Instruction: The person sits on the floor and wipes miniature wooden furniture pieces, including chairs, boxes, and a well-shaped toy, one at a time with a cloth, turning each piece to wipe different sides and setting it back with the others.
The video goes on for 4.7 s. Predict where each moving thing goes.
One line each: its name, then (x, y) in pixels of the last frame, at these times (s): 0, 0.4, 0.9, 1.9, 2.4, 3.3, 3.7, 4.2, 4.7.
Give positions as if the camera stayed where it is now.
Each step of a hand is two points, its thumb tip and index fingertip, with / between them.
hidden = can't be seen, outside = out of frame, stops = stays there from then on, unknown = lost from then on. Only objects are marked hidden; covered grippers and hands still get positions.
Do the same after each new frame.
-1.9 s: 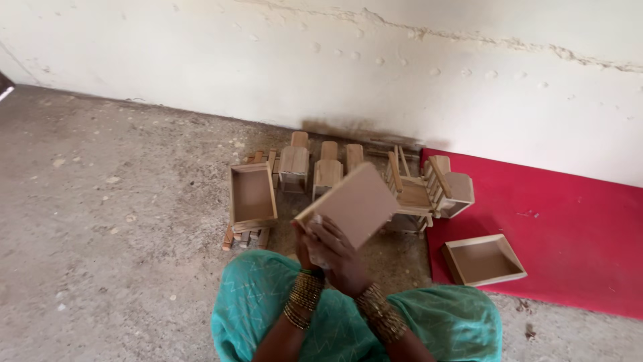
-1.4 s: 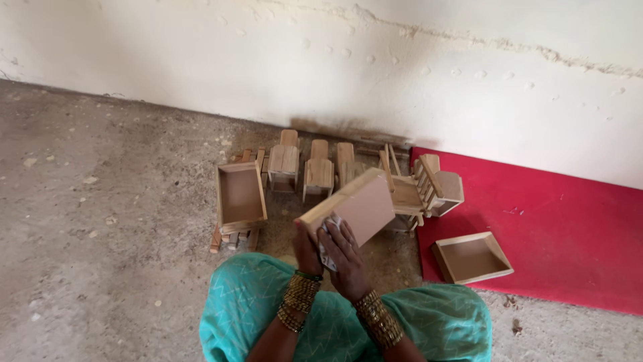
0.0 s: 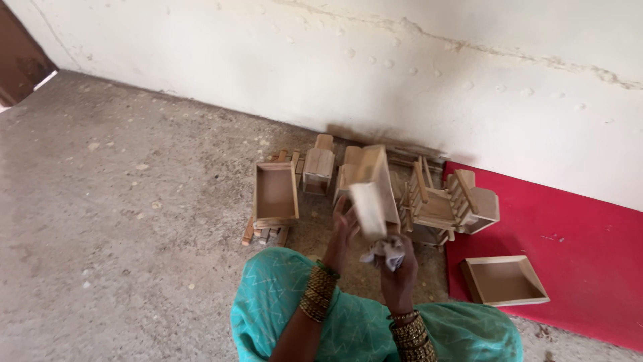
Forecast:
shallow wooden tray: (372, 193) (344, 216) (352, 229) (463, 215) (435, 253) (426, 252) (424, 252) (422, 252) (413, 236)
shallow wooden tray: (504, 281) (504, 281) (504, 281) (504, 281) (504, 281) (504, 281) (504, 281) (398, 260) (392, 245)
grey-white wiping cloth: (386, 252) (358, 259) (355, 225) (422, 231) (405, 255) (398, 250) (395, 249) (425, 273) (414, 261)
left hand: (347, 215)/(360, 213) (337, 223)/(353, 221) (331, 221)/(357, 219) (276, 193)/(296, 186) (280, 198)/(294, 193) (274, 203)/(288, 197) (274, 205)/(287, 198) (275, 205)/(287, 200) (287, 192)/(291, 188)
right hand: (374, 250)/(382, 237) (355, 255)/(357, 238) (354, 234)/(354, 212) (424, 219)/(424, 220) (403, 254)/(407, 252) (393, 251)/(399, 241) (389, 247)/(396, 241) (429, 247)/(442, 260) (419, 235)/(416, 242)

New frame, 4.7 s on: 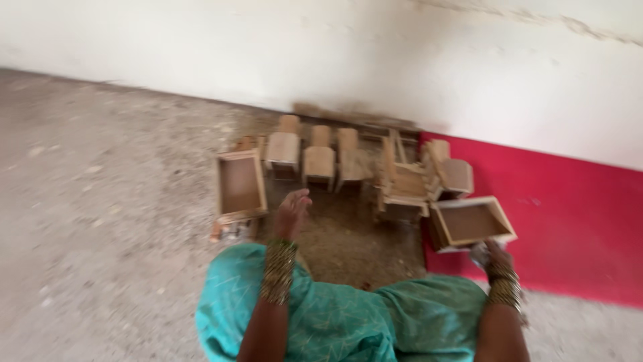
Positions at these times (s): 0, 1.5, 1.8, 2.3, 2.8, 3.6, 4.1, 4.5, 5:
shallow wooden tray: (472, 221) (403, 222) stops
shallow wooden tray: (240, 184) (320, 188) (314, 187) (322, 203) (314, 201) (320, 201) (321, 202) (326, 206) (455, 188)
shallow wooden tray: (442, 236) (428, 238) (428, 238) (428, 238) (428, 238) (428, 238) (428, 238) (428, 238) hidden
grey-white wiping cloth: (481, 254) (295, 195) (330, 185) (358, 169) (361, 201) (317, 201) (322, 222) (320, 251) (417, 205)
left hand: (310, 186)/(312, 180) (264, 202)/(289, 185) (260, 200)/(283, 184) (266, 202)/(289, 197) (260, 200)/(277, 191) (312, 214)/(300, 184) (316, 212)/(300, 182) (311, 216)/(303, 184) (266, 187)/(267, 173)
right hand: (485, 220)/(478, 229) (282, 193)/(287, 173) (326, 182)/(329, 169) (351, 156)/(349, 155) (371, 186)/(363, 192) (324, 223)/(315, 202) (324, 226)/(321, 214) (321, 260)/(315, 240) (415, 206)/(427, 198)

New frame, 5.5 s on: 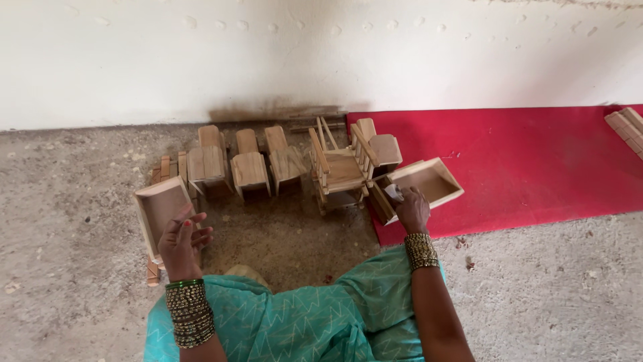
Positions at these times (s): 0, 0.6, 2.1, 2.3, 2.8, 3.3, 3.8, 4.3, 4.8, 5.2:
shallow wooden tray: (424, 186) (409, 179) (402, 185) (403, 185) (366, 192) stops
shallow wooden tray: (166, 214) (166, 214) (161, 220) (160, 219) (130, 208) (148, 199) (233, 225) (228, 229) (233, 244) (211, 240)
grey-white wiping cloth: (394, 192) (380, 191) (376, 205) (373, 201) (386, 189) (315, 215) (254, 197) (249, 210) (310, 208) (249, 252)
left hand: (187, 216)/(190, 203) (189, 215)/(191, 201) (186, 223)/(175, 225) (186, 223)/(177, 228) (150, 186)/(148, 197) (79, 255)/(104, 228) (181, 234)/(209, 221) (168, 239)/(203, 226) (147, 240)/(182, 219) (201, 236)/(196, 207)
right hand: (393, 196)/(399, 188) (377, 195)/(382, 184) (377, 204)/(381, 191) (373, 197)/(378, 187) (371, 178)/(392, 176) (310, 211)/(312, 199) (249, 202)/(254, 168) (253, 196)/(250, 181) (296, 206)/(294, 200) (238, 255)/(242, 246)

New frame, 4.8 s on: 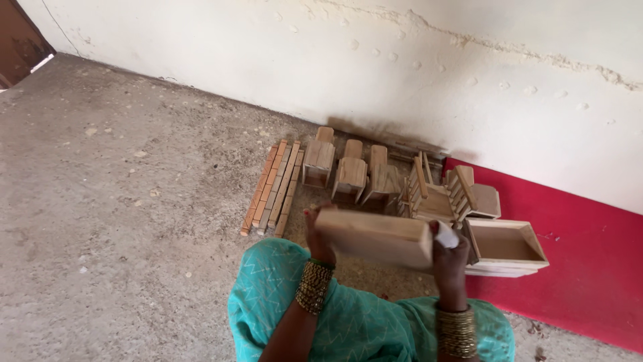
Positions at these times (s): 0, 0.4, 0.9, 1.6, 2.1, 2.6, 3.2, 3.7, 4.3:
shallow wooden tray: (374, 237) (360, 226) (361, 219) (364, 218) (413, 213) (520, 244) (494, 218) (458, 208) (458, 208)
grey-white wiping cloth: (445, 235) (380, 252) (365, 235) (354, 264) (385, 261) (479, 234) (496, 229) (441, 224) (429, 220)
grooved orange wooden stick: (259, 188) (259, 188) (259, 188) (259, 188) (259, 188) (259, 188) (259, 188) (239, 171) (222, 162)
left hand: (303, 203)/(327, 198) (348, 218)/(342, 193) (357, 225)/(338, 188) (353, 221)/(334, 187) (338, 216)/(335, 188) (325, 208)/(325, 195) (330, 186)/(332, 177) (243, 209)/(219, 204) (208, 183)/(200, 183)
right hand: (431, 228)/(429, 221) (370, 250)/(375, 243) (359, 259)/(355, 230) (352, 275)/(351, 248) (380, 267)/(381, 251) (472, 231)/(493, 224) (489, 207)/(494, 219) (435, 213)/(447, 214) (422, 207)/(433, 207)

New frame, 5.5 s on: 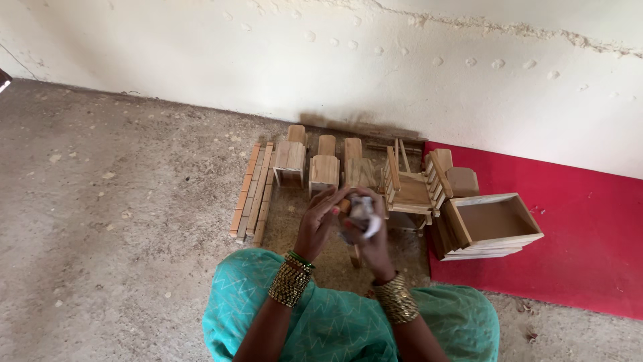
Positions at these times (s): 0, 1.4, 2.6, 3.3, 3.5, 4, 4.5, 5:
grey-white wiping cloth: (363, 216) (370, 242) (436, 234) (408, 205) (411, 212) (417, 222) (419, 230) (376, 264)
grooved orange wooden stick: (348, 216) (337, 184) (452, 171) (403, 172) (405, 174) (404, 178) stops
grooved orange wooden stick: (245, 189) (245, 189) (243, 177) (244, 179) (244, 178) (237, 179) (209, 175) (306, 245)
left hand: (341, 209)/(345, 187) (249, 176)/(242, 163) (254, 205)/(232, 201) (235, 208)/(219, 211) (235, 211)/(218, 220) (248, 218)/(219, 223) (214, 175)/(196, 193) (305, 194)/(289, 199)
right hand: (342, 219)/(359, 189) (365, 229)/(374, 220) (421, 226)/(428, 226) (404, 207)/(418, 203) (408, 212)/(420, 209) (415, 213)/(422, 210) (419, 217)/(421, 209) (399, 231)/(371, 237)

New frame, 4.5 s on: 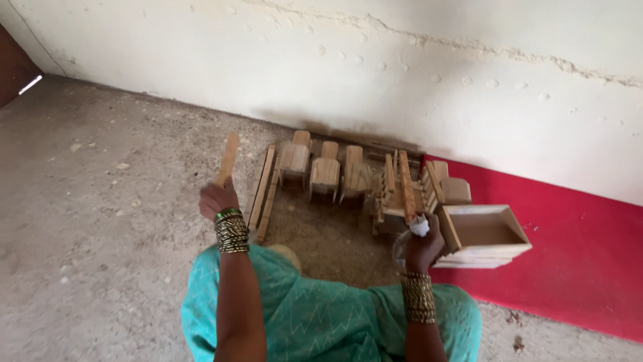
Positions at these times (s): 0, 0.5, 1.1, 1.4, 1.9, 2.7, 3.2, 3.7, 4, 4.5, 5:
grey-white wiping cloth: (417, 227) (375, 252) (328, 229) (316, 236) (324, 242) (423, 238) (414, 222) (414, 224) (413, 226) (411, 233) (411, 241)
grooved orange wooden stick: (227, 166) (312, 230) (326, 201) (309, 208) (269, 208) (419, 183) (415, 181) stops
left hand: (232, 165)/(214, 180) (315, 179)/(300, 184) (319, 174)/(333, 161) (294, 168)/(314, 183) (195, 163)/(224, 168) (276, 198)/(253, 190) (264, 215)/(234, 205) (257, 222)/(233, 222) (259, 218)/(235, 220) (262, 219)/(241, 224) (274, 220)/(263, 231)
right hand: (417, 216)/(419, 207) (397, 222)/(371, 227) (318, 217)/(324, 201) (306, 223)/(314, 209) (317, 239)/(322, 221) (426, 223)/(443, 221) (415, 212)/(428, 206) (413, 212)/(425, 204) (411, 217)/(425, 203) (414, 221)/(429, 209) (422, 224)/(433, 217)

